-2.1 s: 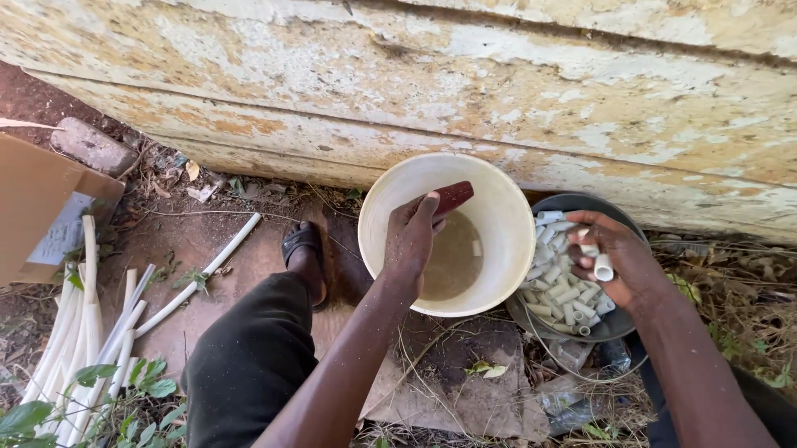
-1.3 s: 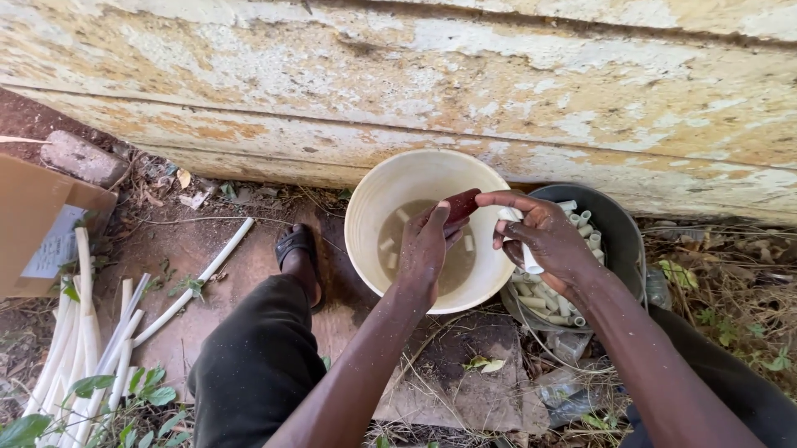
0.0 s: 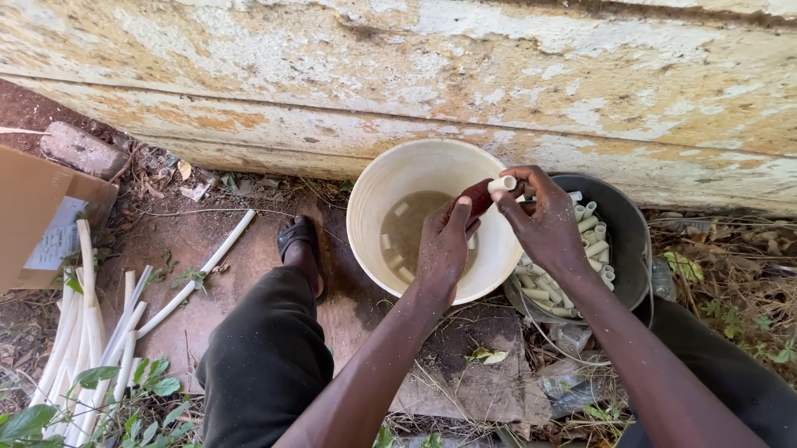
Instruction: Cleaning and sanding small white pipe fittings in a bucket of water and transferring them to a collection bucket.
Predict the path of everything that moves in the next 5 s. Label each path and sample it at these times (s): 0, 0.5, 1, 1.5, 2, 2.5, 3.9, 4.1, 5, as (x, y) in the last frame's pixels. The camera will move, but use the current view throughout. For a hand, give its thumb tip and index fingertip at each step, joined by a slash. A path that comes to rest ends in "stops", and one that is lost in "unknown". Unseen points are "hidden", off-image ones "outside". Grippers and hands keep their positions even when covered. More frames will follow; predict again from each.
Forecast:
dark red sandpaper block: (477, 198) (484, 184) stops
small white pipe fitting: (502, 185) (497, 196) (488, 198) (478, 206) (479, 198) (498, 187) (495, 193) (486, 208) (481, 207)
right hand: (504, 192)/(505, 172) (495, 203)/(490, 191) (487, 205)/(492, 196) (476, 212)/(472, 196) (480, 203)/(475, 198) (507, 192)/(504, 187) (486, 192)/(488, 183) (478, 209)/(478, 202) (474, 209)/(473, 208)

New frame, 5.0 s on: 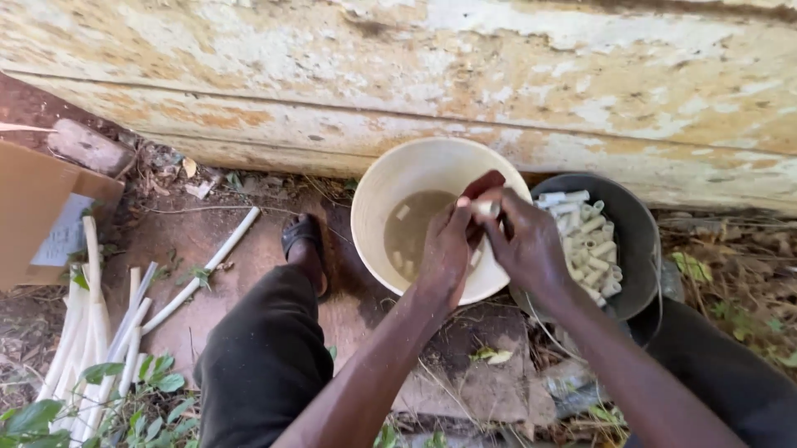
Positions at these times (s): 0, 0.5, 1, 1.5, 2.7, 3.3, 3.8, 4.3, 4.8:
dark red sandpaper block: (483, 187) (479, 189) (479, 190) (425, 192) (448, 189) (471, 192) (482, 193) (475, 191) (490, 196)
small white pipe fitting: (484, 209) (527, 180) (501, 197) hidden hidden hidden hidden hidden hidden
small white pipe fitting: hidden (551, 236) (491, 223) (453, 215) (572, 220) (515, 209) (505, 183) (498, 189) (526, 170)
left hand: (461, 199)/(484, 201) (456, 195)/(464, 195) (456, 203)/(468, 198) (412, 202)/(421, 200) (431, 193)/(432, 194) (455, 194)/(451, 199) (465, 202)/(485, 199) (455, 203)/(474, 204) (464, 199)/(477, 196)
right hand: (477, 210)/(476, 210) (534, 176)/(526, 169) (497, 199)/(491, 191) (454, 219)/(449, 212) (569, 224)/(571, 221) (517, 214)/(502, 190) (496, 185)/(498, 178) (491, 192)/(485, 182) (523, 172)/(519, 163)

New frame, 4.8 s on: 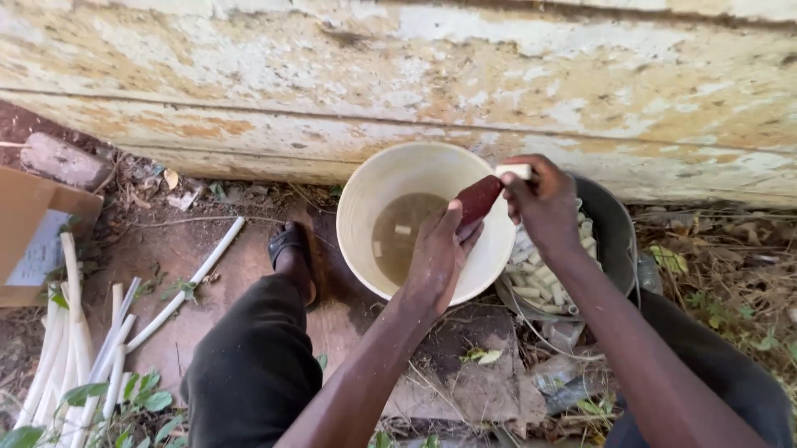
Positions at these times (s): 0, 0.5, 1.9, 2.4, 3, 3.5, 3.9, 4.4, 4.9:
dark red sandpaper block: (478, 199) (468, 194) (470, 187) (469, 190) (460, 195) (466, 190) (463, 193) (460, 193) (477, 188)
small white pipe fitting: (513, 173) (502, 188) (491, 191) (489, 186) (511, 187) (482, 197) (488, 188) (507, 182) (468, 216)
left hand: (453, 202)/(466, 199) (445, 198)/(446, 201) (457, 208)/(462, 195) (451, 200)/(460, 196) (446, 202)/(449, 197) (446, 209)/(464, 194) (444, 208)/(462, 206) (443, 200)/(441, 203) (449, 207)/(469, 206)
right hand: (510, 174)/(506, 166) (502, 195)/(498, 179) (489, 197)/(482, 179) (480, 188)/(479, 178) (528, 173)/(506, 174) (479, 200)/(473, 190) (484, 188)/(481, 178) (515, 182)/(501, 172) (457, 218)/(456, 205)

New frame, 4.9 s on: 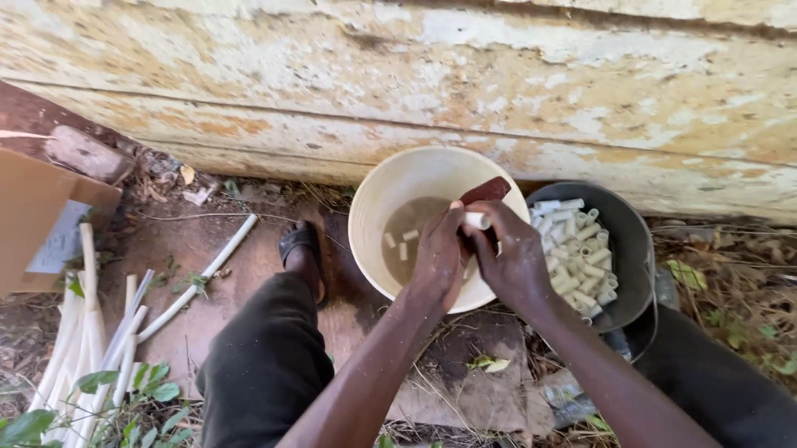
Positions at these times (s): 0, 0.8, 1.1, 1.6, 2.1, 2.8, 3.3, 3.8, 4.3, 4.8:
dark red sandpaper block: (484, 193) (469, 192) (457, 195) (439, 195) (394, 192) (393, 190) (399, 191) (392, 186) (420, 195) (430, 194)
small white pipe fitting: (476, 220) (468, 219) (500, 191) (460, 216) hidden hidden hidden hidden hidden hidden
handful of white pipe fittings: hidden hidden hidden hidden hidden (485, 218) (479, 228) (472, 239) (464, 252) (481, 211)
left hand: (457, 211)/(476, 211) (450, 202)/(455, 202) (436, 198)/(442, 197) (424, 195)/(434, 192) (376, 208)/(390, 202) (378, 197)/(388, 196) (380, 193)/(390, 193) (373, 190)/(387, 193) (408, 190)/(410, 198) (413, 195)/(413, 198)
right hand: (465, 223)/(463, 209) (461, 223)/(465, 216) (504, 193)/(496, 194) (455, 223)/(464, 216) (442, 239)/(452, 235) (477, 223)/(479, 204) (523, 213)/(523, 187) (411, 248)/(419, 234) (468, 245)/(442, 222) (467, 216)/(470, 193)

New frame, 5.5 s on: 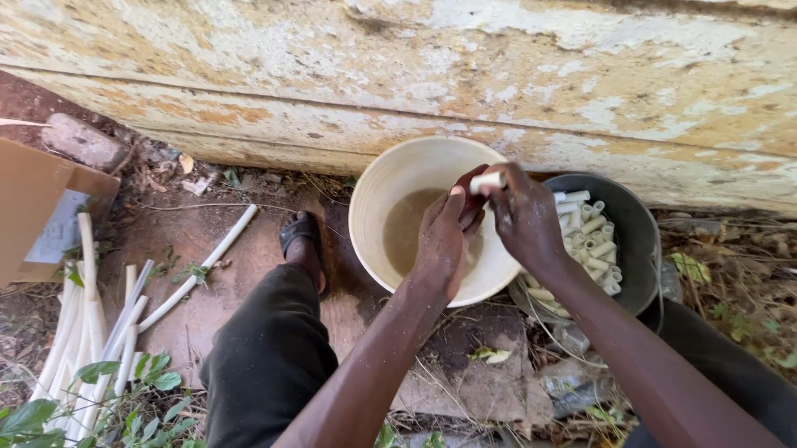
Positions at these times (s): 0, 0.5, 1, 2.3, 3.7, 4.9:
dark red sandpaper block: (471, 190) (473, 194) (466, 187) (470, 184) (475, 183) (484, 175)
handful of white pipe fittings: (487, 184) (493, 180) (501, 178) (480, 194) (481, 208) (510, 180)
left hand: (455, 189)/(473, 190) (459, 189)/(479, 186) (448, 185)/(456, 183) (451, 187)/(468, 184) (452, 194)/(471, 217) (467, 194)/(482, 183)
right hand: (487, 185)/(484, 173) (485, 181)/(487, 175) (489, 177)/(488, 166) (477, 196)/(471, 186) (469, 208)/(464, 197) (508, 178)/(504, 169)

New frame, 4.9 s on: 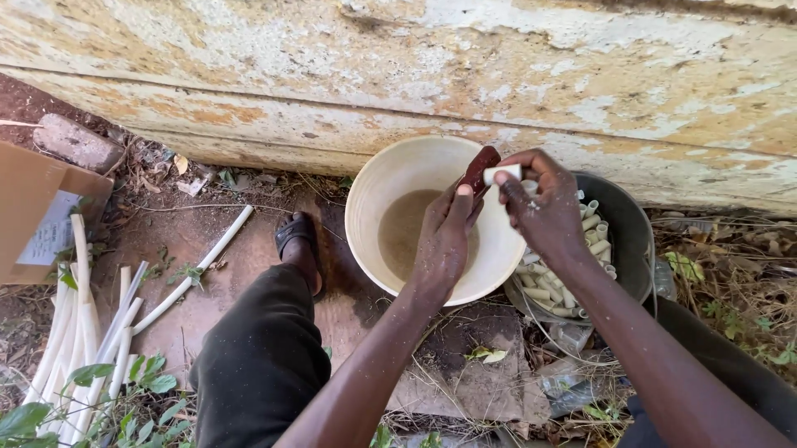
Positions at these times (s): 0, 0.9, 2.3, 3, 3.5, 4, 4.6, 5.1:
dark red sandpaper block: (479, 172) (468, 173) (463, 194) (470, 196) (450, 185) (459, 181) (473, 180) (425, 169)
handful of white pipe fittings: (506, 177) (533, 183) (484, 192) (494, 181) (530, 197) (498, 183) (484, 198) (535, 184)
left hand: (462, 190)/(477, 179) (451, 182)/(461, 173) (453, 194)/(475, 192) (448, 191)/(476, 197) (433, 186)/(431, 193) (442, 179)/(449, 180) (452, 189)/(479, 206) (406, 163)/(409, 160)
right hand: (504, 175)/(499, 165) (527, 160)/(509, 150) (478, 195)/(475, 181) (481, 194)/(477, 189) (534, 178)/(513, 163) (497, 182)/(490, 169) (473, 201)/(477, 186) (527, 160)/(516, 151)

